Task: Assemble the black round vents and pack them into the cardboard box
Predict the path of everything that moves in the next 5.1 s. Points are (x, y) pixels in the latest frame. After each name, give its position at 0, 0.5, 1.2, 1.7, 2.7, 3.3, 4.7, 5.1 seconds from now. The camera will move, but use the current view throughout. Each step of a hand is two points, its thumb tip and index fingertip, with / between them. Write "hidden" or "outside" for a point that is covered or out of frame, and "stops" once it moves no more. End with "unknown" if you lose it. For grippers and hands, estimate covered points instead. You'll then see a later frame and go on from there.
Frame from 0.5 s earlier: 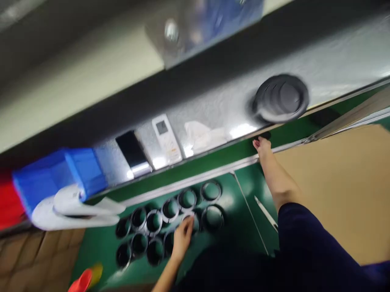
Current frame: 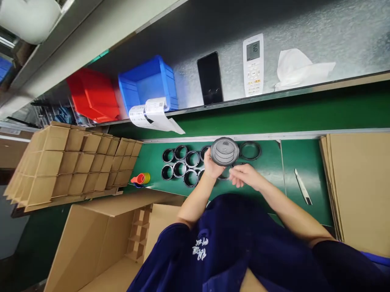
black round vent cover: (224, 151) (225, 166) (231, 168) (247, 147) (245, 154) stops
white label with printed weights: hidden hidden hidden hidden (139, 129) hidden (140, 143) (141, 148)
left hand: (210, 147)/(223, 146) (212, 161)/(223, 158) (224, 161)/(235, 164) (248, 194)/(250, 185) (129, 124)/(126, 122) (145, 118)/(141, 115) (145, 115)/(156, 112) (146, 116)/(156, 115)
right hand: (227, 168)/(228, 177) (235, 161)/(227, 159) (225, 180)/(227, 157) (241, 152)/(248, 138) (141, 133)/(146, 124) (149, 127)/(159, 117) (162, 134)/(174, 132) (158, 123)/(162, 118)

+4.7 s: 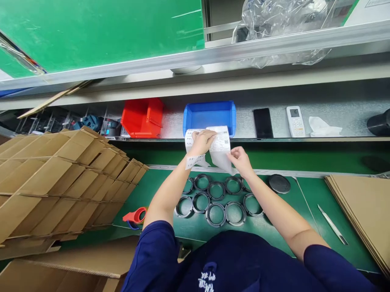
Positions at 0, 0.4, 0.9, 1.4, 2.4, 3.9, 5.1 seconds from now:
white label with printed weights: (194, 161) (195, 166) (201, 178) outside hidden outside outside
white label with QR code: (221, 144) (220, 143) (226, 220) outside hidden outside outside
left hand: (213, 136)/(218, 136) (214, 137)/(218, 138) (218, 145)/(216, 139) outside unknown
right hand: (226, 154)/(230, 154) (227, 144)/(225, 141) (230, 210)/(230, 214) outside/(255, 283) unknown

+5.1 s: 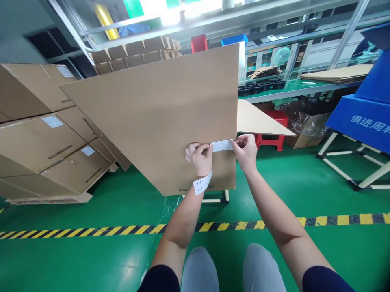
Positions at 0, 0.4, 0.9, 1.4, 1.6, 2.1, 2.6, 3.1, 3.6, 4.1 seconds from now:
white label with printed weights: (202, 183) (204, 183) (206, 182) (199, 185) (200, 186) (222, 163) (223, 156) stops
left hand: (211, 146)/(210, 148) (212, 145)/(211, 148) (209, 144)/(203, 144) (204, 143)/(204, 145) (205, 146)/(205, 146) (205, 158)/(210, 162) (213, 156)/(212, 157) stops
right hand: (232, 140)/(240, 139) (231, 139)/(240, 139) (233, 140)/(242, 139) (221, 164)/(220, 165) (208, 184)/(212, 186) (232, 161)/(235, 163) (232, 153)/(233, 155) stops

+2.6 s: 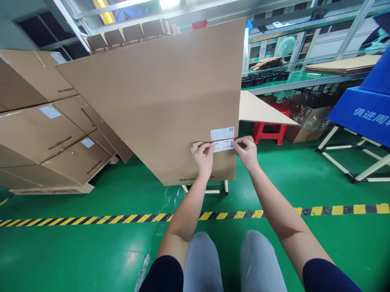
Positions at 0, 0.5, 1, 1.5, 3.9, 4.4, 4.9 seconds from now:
right hand: (233, 142)/(233, 144) (233, 141)/(233, 143) (233, 140)/(234, 143) (233, 140)/(234, 143) outside unknown

